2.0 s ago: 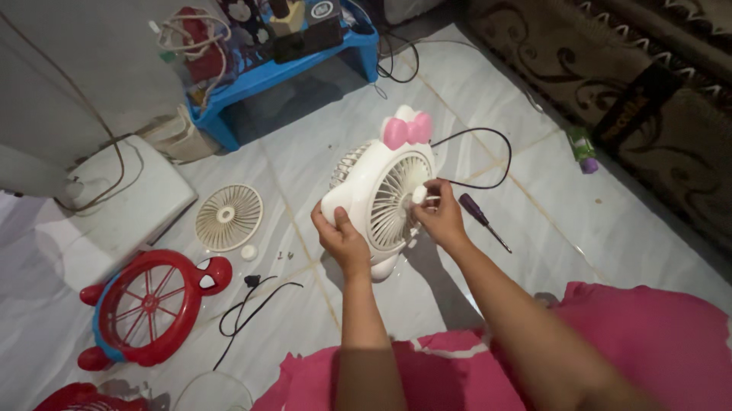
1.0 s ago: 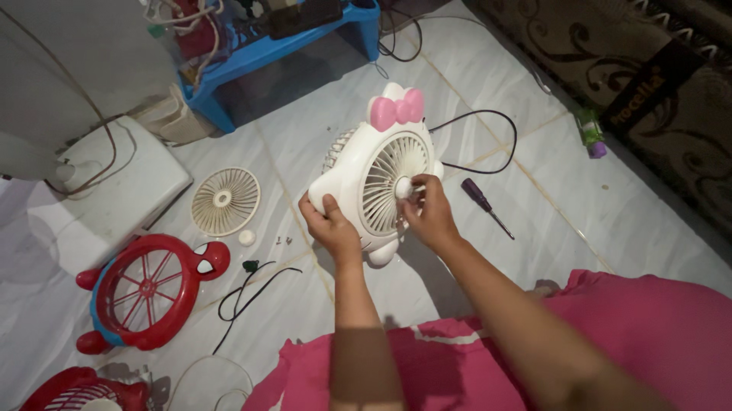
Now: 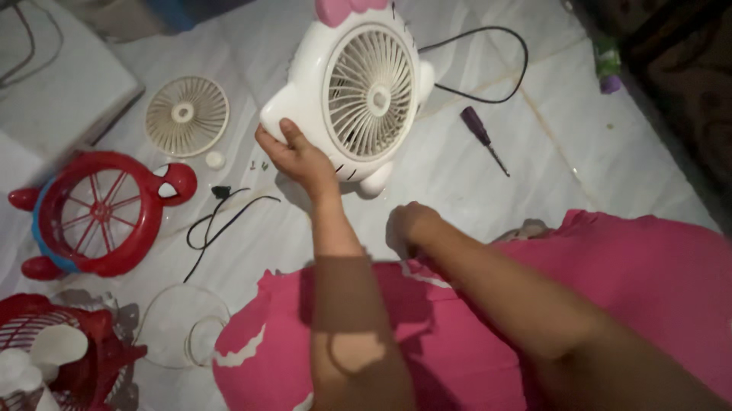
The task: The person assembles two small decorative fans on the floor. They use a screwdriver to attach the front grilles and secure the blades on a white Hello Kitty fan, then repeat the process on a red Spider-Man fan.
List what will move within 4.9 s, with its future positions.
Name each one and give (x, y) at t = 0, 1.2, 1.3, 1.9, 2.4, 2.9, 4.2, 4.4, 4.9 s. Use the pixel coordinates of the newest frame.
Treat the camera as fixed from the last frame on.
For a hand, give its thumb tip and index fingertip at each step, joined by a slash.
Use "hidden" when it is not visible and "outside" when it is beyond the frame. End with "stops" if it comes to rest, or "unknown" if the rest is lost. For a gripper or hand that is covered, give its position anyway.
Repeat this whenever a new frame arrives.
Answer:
white Hello Kitty fan: (352, 89) (351, 90) (352, 91) (353, 92) (354, 98) (356, 98) (363, 94) (366, 94) (372, 103)
round white fan cap: hidden (387, 105) (386, 105) (388, 101) (390, 113) (392, 115) (396, 118) (398, 122) (400, 125)
left hand: (282, 123)/(272, 118) (291, 111)/(277, 104) (293, 111)/(279, 104) (295, 108)/(283, 103) (301, 107)/(290, 100) (300, 109)/(291, 103) (299, 110)/(295, 103) (306, 109)/(300, 103) (312, 122)/(305, 112)
right hand: (403, 243)/(409, 229) (383, 121)/(391, 91) (383, 120)/(390, 90) (385, 116)/(394, 88) (393, 91)/(408, 103) (394, 111)/(406, 127) (391, 122)/(405, 134) (410, 107)/(396, 139) (390, 126)/(400, 140)

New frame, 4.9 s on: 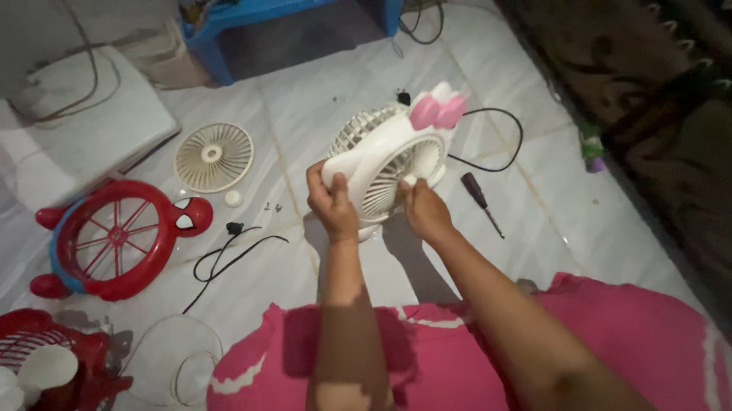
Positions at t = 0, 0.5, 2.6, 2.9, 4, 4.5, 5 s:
white Hello Kitty fan: (389, 162) (333, 180) (303, 100) (304, 107) (324, 92) (328, 107) (386, 79)
round white fan cap: (409, 182) (344, 190) hidden hidden (331, 131) (330, 141) (390, 109)
black fan power cord with plug: (519, 132) (451, 148) outside outside outside stops
left hand: (336, 173)/(329, 165) (244, 197)/(247, 212) (282, 132)/(269, 143) (284, 130)/(267, 140) (320, 175)/(283, 163) (299, 153)/(286, 144) (366, 148)/(344, 128)
right hand: (401, 182)/(408, 195) (445, 158)/(448, 165) outside outside (328, 65)/(323, 70) (333, 57)/(336, 58) (465, 75)/(472, 59)

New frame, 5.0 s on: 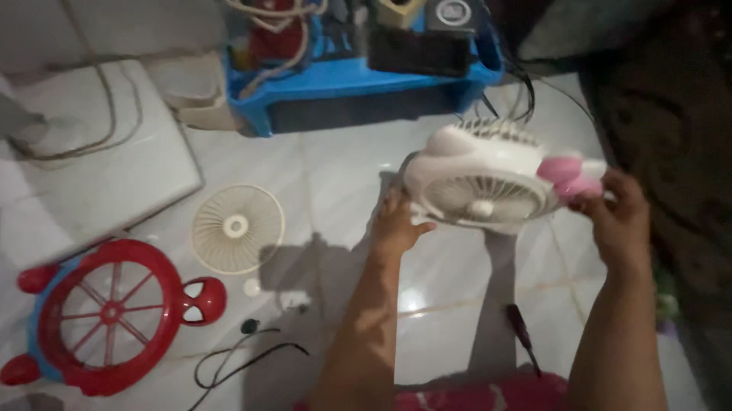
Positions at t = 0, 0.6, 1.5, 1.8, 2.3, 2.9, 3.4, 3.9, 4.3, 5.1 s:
white Hello Kitty fan: (492, 180) (545, 170) (545, 170) (545, 170) (545, 170) (545, 170) (494, 158) (481, 143) stops
round white fan cap: (482, 209) (534, 180) (534, 180) (534, 180) (534, 180) (534, 180) (485, 185) (485, 175) stops
left hand: (429, 226)/(406, 194) (445, 317)/(425, 273) outside (304, 398)/(276, 374) (411, 185)/(391, 167) (420, 166)/(404, 152) (425, 132)/(410, 119) (383, 320)/(363, 284) (213, 406)/(180, 371) outside
right hand: (581, 191)/(592, 172) (491, 283)/(506, 263) outside/(371, 371) (442, 269)/(458, 239) (606, 199)/(595, 192) (557, 203)/(558, 198) (564, 191)/(559, 183) (480, 211)/(506, 196) (296, 354)/(289, 326) outside

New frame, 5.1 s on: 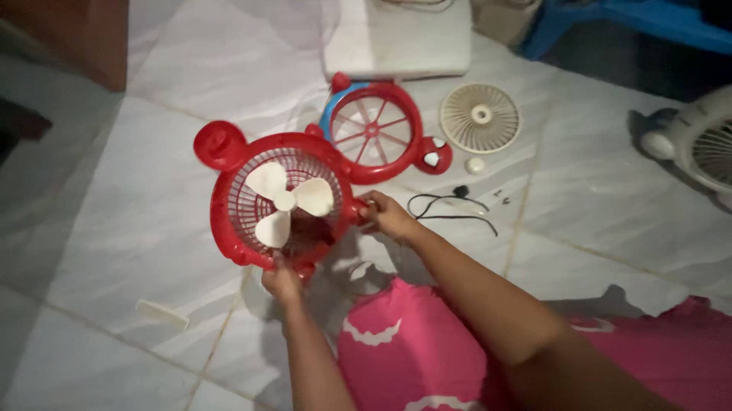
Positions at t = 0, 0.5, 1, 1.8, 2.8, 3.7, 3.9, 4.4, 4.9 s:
red fan body with white blades: (284, 203) (614, 127) (641, 207) (632, 225) (639, 228) (663, 223) (710, 230) (712, 244) (712, 244)
red and blue Spider-Man fan cover: (371, 130) (371, 130) (371, 130) (371, 130) (371, 130) (396, 131) (515, 86) outside outside
round cream fan grille: (480, 116) (480, 116) (480, 116) (480, 116) (498, 113) (529, 159) stops
round white fan cap: (475, 166) (475, 166) (475, 166) (488, 158) hidden (494, 215) stops
left hand: (275, 246)/(281, 244) (515, 158)/(510, 175) (566, 206)/(553, 205) (488, 182)/(473, 174) (486, 163)/(486, 151) (489, 136)/(424, 122) (637, 101)/(527, 86) outside (683, 218)/(658, 201)
right hand: (360, 208)/(356, 199) (694, 232)/(688, 210) (675, 285)/(666, 282) (689, 298)/(678, 298) (701, 270)/(700, 264) (671, 263)/(669, 255) (688, 272)/(697, 242) outside outside

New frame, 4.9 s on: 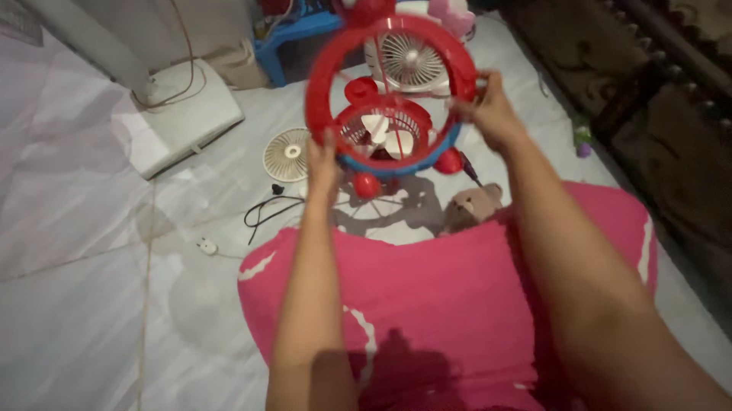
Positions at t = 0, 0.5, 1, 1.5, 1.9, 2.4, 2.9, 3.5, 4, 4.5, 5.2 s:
red fan body with white blades: (383, 135) (383, 135) (383, 135) (383, 135) (383, 135) (383, 135) (383, 135) (383, 135) (378, 136) (380, 139) (382, 153)
red and blue Spider-Man fan cover: (389, 94) (384, 129) (379, 140) (380, 143) (379, 144) (379, 144) (379, 145) (380, 145) (380, 137) (381, 138) (382, 151)
left hand: (327, 134)/(330, 134) (344, 147)/(336, 149) (341, 154)/(335, 161) (341, 154)/(334, 161) (340, 154)/(334, 164) (340, 152)/(332, 163) (341, 153)/(330, 162) (338, 154)/(330, 169) (366, 170)/(363, 184) (371, 174)/(366, 190) (316, 145)/(327, 161)
right hand: (450, 103)/(469, 74) (428, 126)/(441, 111) (423, 134)/(436, 123) (423, 136)/(437, 126) (422, 135)/(436, 126) (421, 136)/(436, 127) (420, 134)/(431, 134) (423, 131)/(435, 137) (423, 149)/(425, 167) (421, 155)/(423, 171) (439, 123)/(444, 136)

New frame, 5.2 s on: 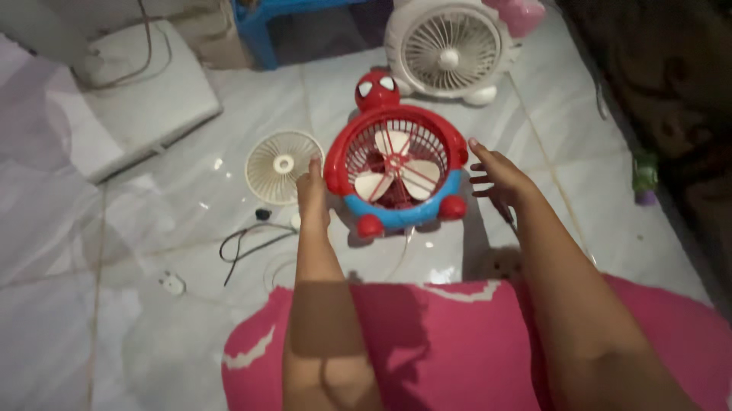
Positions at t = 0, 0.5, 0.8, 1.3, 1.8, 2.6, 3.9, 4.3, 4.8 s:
red fan body with white blades: (396, 166) (402, 164) (402, 159) (413, 163) (418, 168) (413, 176) (404, 187) (407, 159) (411, 216)
red and blue Spider-Man fan cover: (396, 163) (402, 163) (404, 161) (421, 169) (429, 173) (429, 176) (379, 167) (374, 156) (420, 180)
left hand: (315, 152)/(327, 167) (351, 149)/(350, 163) (355, 156)/(346, 148) (373, 194)/(354, 157) (375, 195)/(357, 153) (404, 179)/(386, 146) (375, 161)/(358, 148) (407, 152)/(356, 130) (413, 200)/(403, 140)
right hand: (471, 140)/(472, 150) (451, 138)/(452, 145) (463, 148)/(463, 138) (469, 191)/(482, 153) (470, 186)/(486, 155) (469, 192)/(484, 156) (403, 197)/(433, 152) (392, 218)/(396, 181) (441, 173)/(419, 126)

